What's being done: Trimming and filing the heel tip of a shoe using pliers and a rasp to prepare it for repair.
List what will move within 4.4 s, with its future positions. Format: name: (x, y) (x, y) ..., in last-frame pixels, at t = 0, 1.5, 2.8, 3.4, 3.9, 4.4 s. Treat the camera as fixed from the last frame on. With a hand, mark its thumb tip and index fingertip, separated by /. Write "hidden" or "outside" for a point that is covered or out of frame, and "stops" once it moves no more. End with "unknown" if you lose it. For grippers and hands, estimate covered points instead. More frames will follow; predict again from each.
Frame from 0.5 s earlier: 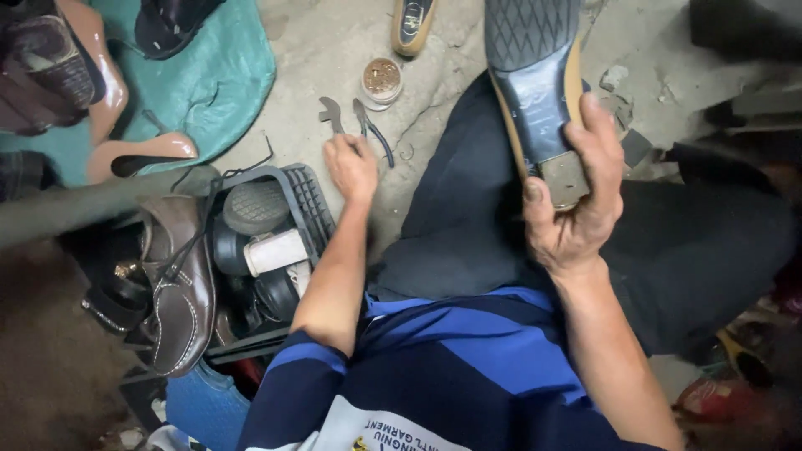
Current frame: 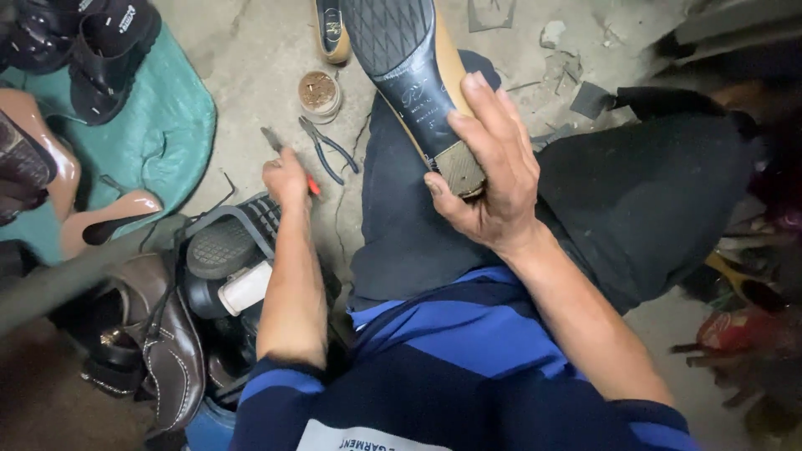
tan shoe with black sole: (415, 78) (400, 97) (397, 92) (418, 94) (416, 92) (398, 89)
metal cobbler's hammer with red handle: (283, 154) (373, 230) (406, 206) (423, 203) (413, 224) (414, 203)
left hand: (286, 151)/(287, 162) (359, 299)/(361, 274) (368, 277)/(393, 240) (379, 273)/(395, 239) (376, 297)/(382, 269) (380, 275)/(400, 240)
right hand: (421, 172)/(451, 115) (408, 168)/(440, 100) (403, 161)/(447, 101) (407, 156)/(459, 96) (407, 163)/(462, 100) (405, 161)/(455, 99)

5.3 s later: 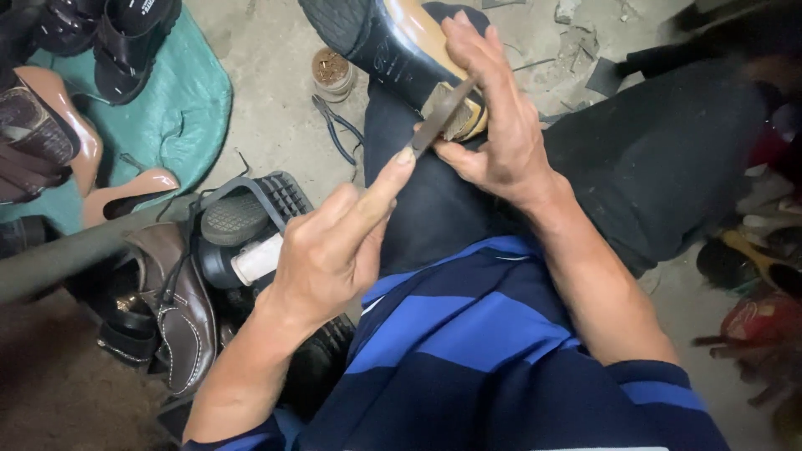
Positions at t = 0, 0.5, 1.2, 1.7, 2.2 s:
metal cobbler's hammer with red handle: (426, 133) (393, 145) (430, 138) (415, 139) (443, 140)
left hand: (378, 208)/(403, 159) (367, 225)/(374, 185) (390, 212)/(399, 168) (391, 207)/(396, 167) (397, 212)/(414, 169)
right hand: (419, 131)/(451, 46) (427, 133)/(453, 42) (425, 135)/(451, 51) (436, 137)/(463, 70) (450, 140)/(467, 94)

